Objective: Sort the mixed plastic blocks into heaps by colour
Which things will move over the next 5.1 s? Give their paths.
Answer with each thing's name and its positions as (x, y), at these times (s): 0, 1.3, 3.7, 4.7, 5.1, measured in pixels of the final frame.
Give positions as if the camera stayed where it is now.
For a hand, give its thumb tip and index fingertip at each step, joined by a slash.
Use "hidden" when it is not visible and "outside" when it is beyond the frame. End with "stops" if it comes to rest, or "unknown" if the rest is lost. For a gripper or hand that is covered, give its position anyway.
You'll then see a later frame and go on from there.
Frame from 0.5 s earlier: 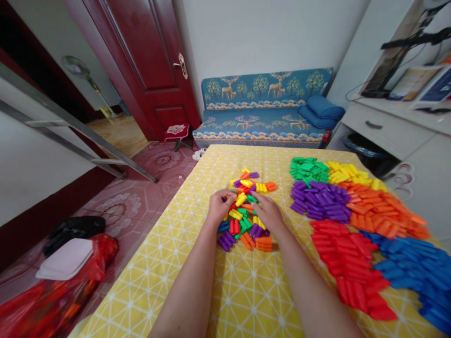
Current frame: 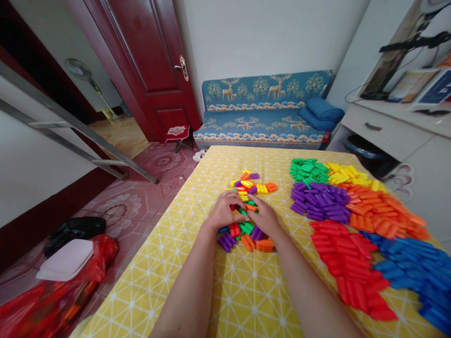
left hand: (249, 219)/(246, 211) (246, 204)/(245, 196) (249, 208)/(249, 193) (246, 206)/(249, 201) (246, 207)/(251, 199)
right hand: (249, 211)/(246, 195) (251, 205)/(252, 201) (252, 190)/(256, 182) (263, 238)/(258, 217) (260, 210)/(264, 201)

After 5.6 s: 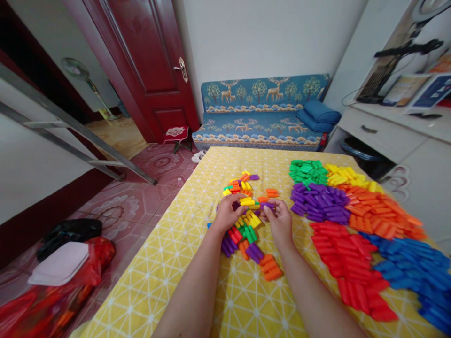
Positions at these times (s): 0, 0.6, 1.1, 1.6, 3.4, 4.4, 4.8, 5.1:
purple plastic block: (268, 207) (265, 213) (259, 210) (266, 205) hidden hidden hidden hidden
purple plastic block: hidden hidden hidden hidden (239, 201) (271, 200) hidden hidden
left hand: (247, 207)/(246, 195) (243, 215)/(244, 203) (253, 210)/(256, 204) (245, 208)/(247, 198) (242, 200)/(245, 197) (246, 203)/(248, 204) stops
right hand: (264, 206)/(269, 203) (261, 212)/(259, 206) (254, 211)/(254, 203) (263, 208)/(262, 204) (332, 190)/(337, 183) (270, 202)/(275, 197) (285, 196)/(287, 190) (262, 204)/(266, 189)

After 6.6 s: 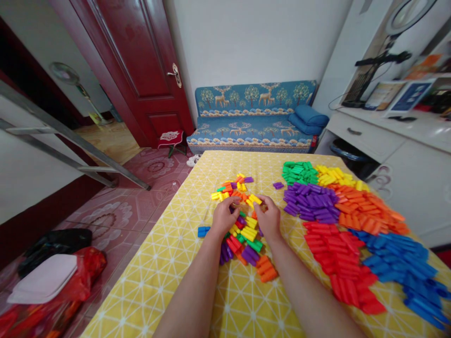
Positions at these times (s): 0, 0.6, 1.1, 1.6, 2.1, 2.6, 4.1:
left hand: (238, 209)/(240, 200) (240, 208)/(241, 204) (240, 208)/(241, 205) (239, 209)/(241, 205) (240, 209)/(241, 205) (242, 206)/(241, 197) (241, 207)/(246, 208)
right hand: (258, 203)/(256, 197) (318, 171)/(325, 169) (251, 195)/(260, 183) (261, 184)/(271, 175) (244, 185)/(244, 177) (243, 206)/(239, 197) (253, 208)/(251, 204)

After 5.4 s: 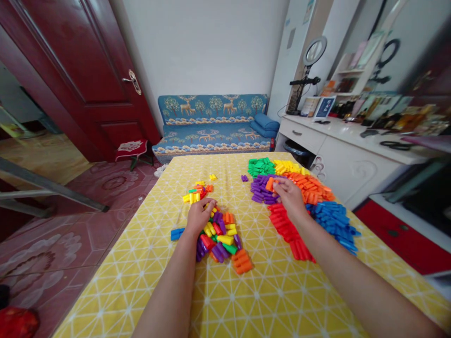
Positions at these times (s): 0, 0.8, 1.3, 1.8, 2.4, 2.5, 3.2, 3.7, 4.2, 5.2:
heap of blue blocks: (334, 222) (334, 222) (334, 222) (334, 222) (331, 222) (330, 222) (345, 247) (345, 247) (345, 246) (349, 245)
right hand: (272, 183)/(273, 182) (315, 174)/(318, 167) (208, 225)/(213, 202) (217, 222)/(217, 212) (328, 202)/(325, 201) (326, 204)/(323, 201) (338, 226)/(335, 226) (314, 208)/(306, 203) (320, 208)/(319, 213) (326, 205)/(325, 211)

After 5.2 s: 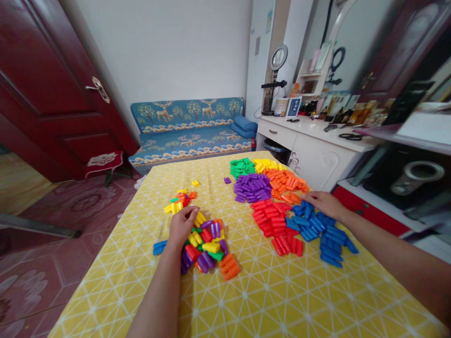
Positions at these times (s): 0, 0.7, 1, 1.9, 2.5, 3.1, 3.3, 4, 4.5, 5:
heap of blue blocks: (321, 230) (320, 234) (317, 230) (313, 225) stops
pile of mixed colour blocks: (201, 238) (201, 238) (201, 238) (201, 238) (195, 247) (197, 244) (200, 241) (201, 240) (208, 243) (201, 243)
purple plastic block: (227, 180) (227, 180) (227, 180) (227, 180) (227, 180) (227, 180) (227, 180) (227, 180) (228, 183) (192, 208)
left hand: (197, 209)/(198, 209) (197, 209)/(198, 209) (197, 209)/(198, 210) (197, 209)/(199, 210) (175, 200)/(193, 205) (171, 204)/(162, 198) (186, 188)/(179, 184) (205, 203)/(204, 201) (230, 190)/(235, 184) (190, 209)/(192, 203)
right hand: (301, 196)/(301, 201) (299, 211)/(304, 217) (310, 224)/(308, 219) (278, 223)/(269, 215) (211, 231)/(205, 223) (212, 224)/(211, 219) (212, 221)/(211, 218) (225, 210)/(222, 208) (229, 207)/(224, 206) (222, 212)/(219, 212)

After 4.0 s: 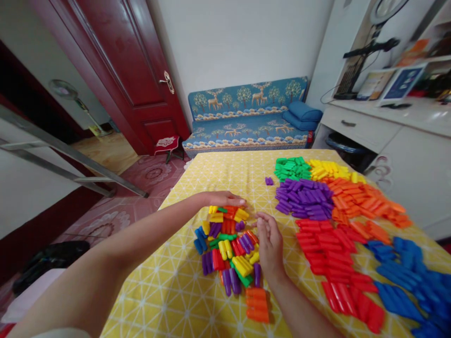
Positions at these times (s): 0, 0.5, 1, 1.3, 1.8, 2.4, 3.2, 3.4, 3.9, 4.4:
pile of mixed colour blocks: (229, 244) (235, 249) (228, 249) (226, 251) (216, 252) stops
purple plastic block: (269, 180) (270, 185) (226, 206) (226, 200) stops
purple plastic block: hidden hidden hidden (245, 233) (256, 211) (268, 193) stops
yellow plastic block: hidden hidden hidden hidden hidden hidden (241, 219) (234, 224) (284, 189) hidden
left hand: (240, 203)/(239, 201) (271, 193)/(279, 187) (224, 206)/(227, 200) (229, 243)/(227, 214) (227, 216)/(228, 203) (226, 213)/(228, 203) (222, 213)/(225, 208) stops
right hand: (261, 220)/(258, 215) (267, 218)/(261, 213) (258, 221)/(254, 218) (237, 234)/(236, 223) (255, 213)/(255, 208) (243, 267)/(245, 237) (240, 220)/(238, 216) (233, 226)/(234, 221) (285, 190)/(289, 185) (328, 164)/(331, 158)

